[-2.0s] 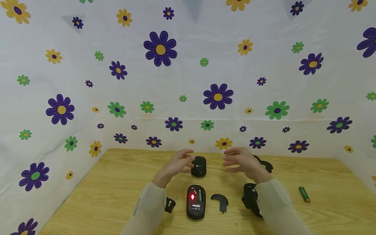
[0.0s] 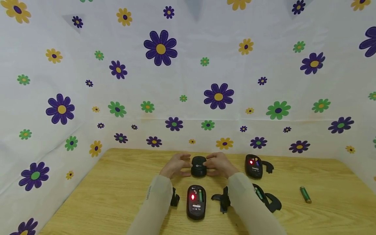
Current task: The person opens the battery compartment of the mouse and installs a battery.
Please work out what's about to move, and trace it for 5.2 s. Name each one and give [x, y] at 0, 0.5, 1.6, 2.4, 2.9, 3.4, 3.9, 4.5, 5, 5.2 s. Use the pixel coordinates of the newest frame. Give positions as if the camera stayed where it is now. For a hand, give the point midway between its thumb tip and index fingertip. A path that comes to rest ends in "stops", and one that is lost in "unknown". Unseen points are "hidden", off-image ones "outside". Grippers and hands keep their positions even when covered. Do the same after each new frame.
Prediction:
black wireless mouse: [199, 166] [199, 164] [203, 160] [209, 165] [215, 172] [222, 176] [230, 184] [231, 191] [232, 195] [232, 194]
left hand: [192, 159] [195, 159] [198, 155] [204, 160] [209, 165] [216, 169] [223, 176] [223, 183] stops
right hand: [205, 159] [205, 158] [208, 154] [216, 158] [221, 163] [228, 168] [236, 175] [237, 182] stops

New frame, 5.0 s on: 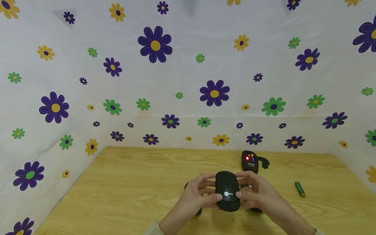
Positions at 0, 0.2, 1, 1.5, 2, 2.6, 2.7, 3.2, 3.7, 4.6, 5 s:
black battery cover: hidden hidden hidden [223, 173] [226, 179] [227, 180] [227, 180] [227, 181] [228, 182] [227, 173] [229, 159]
left hand: [219, 182] [220, 182] [220, 184] [221, 182] [222, 185] [223, 187] [224, 187] [224, 188] [224, 189] [222, 187] [220, 187]
right hand: [234, 181] [233, 180] [231, 184] [230, 186] [228, 178] [227, 178] [227, 179] [227, 181] [228, 182] [227, 171] [229, 156]

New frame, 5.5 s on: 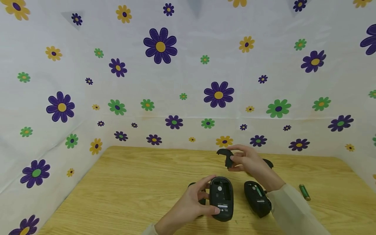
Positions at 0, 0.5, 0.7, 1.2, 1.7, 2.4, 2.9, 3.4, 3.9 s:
black battery cover: [226, 155] [226, 154] [225, 157] [224, 162] [221, 165] stops
right hand: [228, 152] [227, 152] [227, 155] [228, 159] [230, 155] [247, 155] [260, 160] [274, 163] [286, 169]

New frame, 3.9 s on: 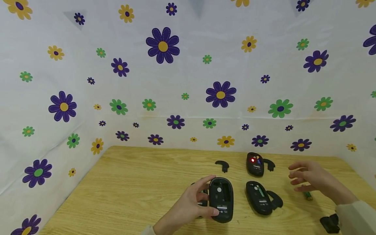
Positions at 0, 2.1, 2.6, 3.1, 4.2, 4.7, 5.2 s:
black wireless mouse: [222, 200] [220, 200] [222, 198] [225, 200] [229, 200] [231, 197] [235, 196]
green AA battery: [307, 194] [306, 192] hidden hidden [287, 177] [280, 176] [273, 177]
left hand: [217, 190] [217, 190] [219, 188] [221, 190] [225, 190] [227, 188] [231, 186]
right hand: [288, 169] [302, 187] unknown

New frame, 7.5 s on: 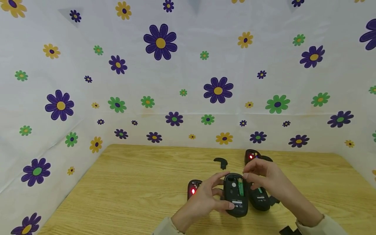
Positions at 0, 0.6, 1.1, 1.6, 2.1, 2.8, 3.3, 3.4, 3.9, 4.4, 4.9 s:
black wireless mouse: [236, 195] [236, 193] [236, 192] [234, 191] [233, 191] [218, 172] [211, 164] [210, 162] [204, 157] [201, 155] [201, 159]
green AA battery: [241, 187] [241, 185] [241, 184] [239, 185] [238, 185] [224, 166] [215, 158] [214, 156] [208, 152] [205, 151] [205, 155]
left hand: [231, 186] [232, 184] [232, 182] [230, 181] [229, 181] [214, 166] [206, 160] [204, 159] [200, 157] [196, 156] [196, 159]
right hand: [241, 172] [235, 175] [234, 173] [232, 173] [231, 174] [223, 163] [218, 157] [217, 156] [212, 154] [208, 156] [208, 161]

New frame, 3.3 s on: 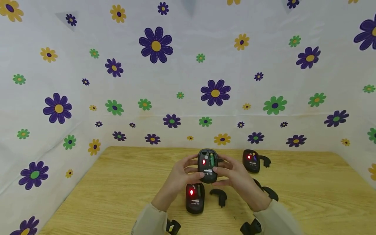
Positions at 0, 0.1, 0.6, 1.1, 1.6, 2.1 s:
black wireless mouse: [207, 166] [207, 164] [201, 159] [198, 157] [199, 161] [199, 165]
green AA battery: [212, 160] [211, 158] [206, 154] [202, 153] [203, 157] [202, 161]
left hand: [202, 162] [201, 162] [197, 159] [194, 158] [194, 161] [194, 163]
right hand: [215, 159] [214, 158] [209, 156] [206, 158] [205, 163] [206, 166]

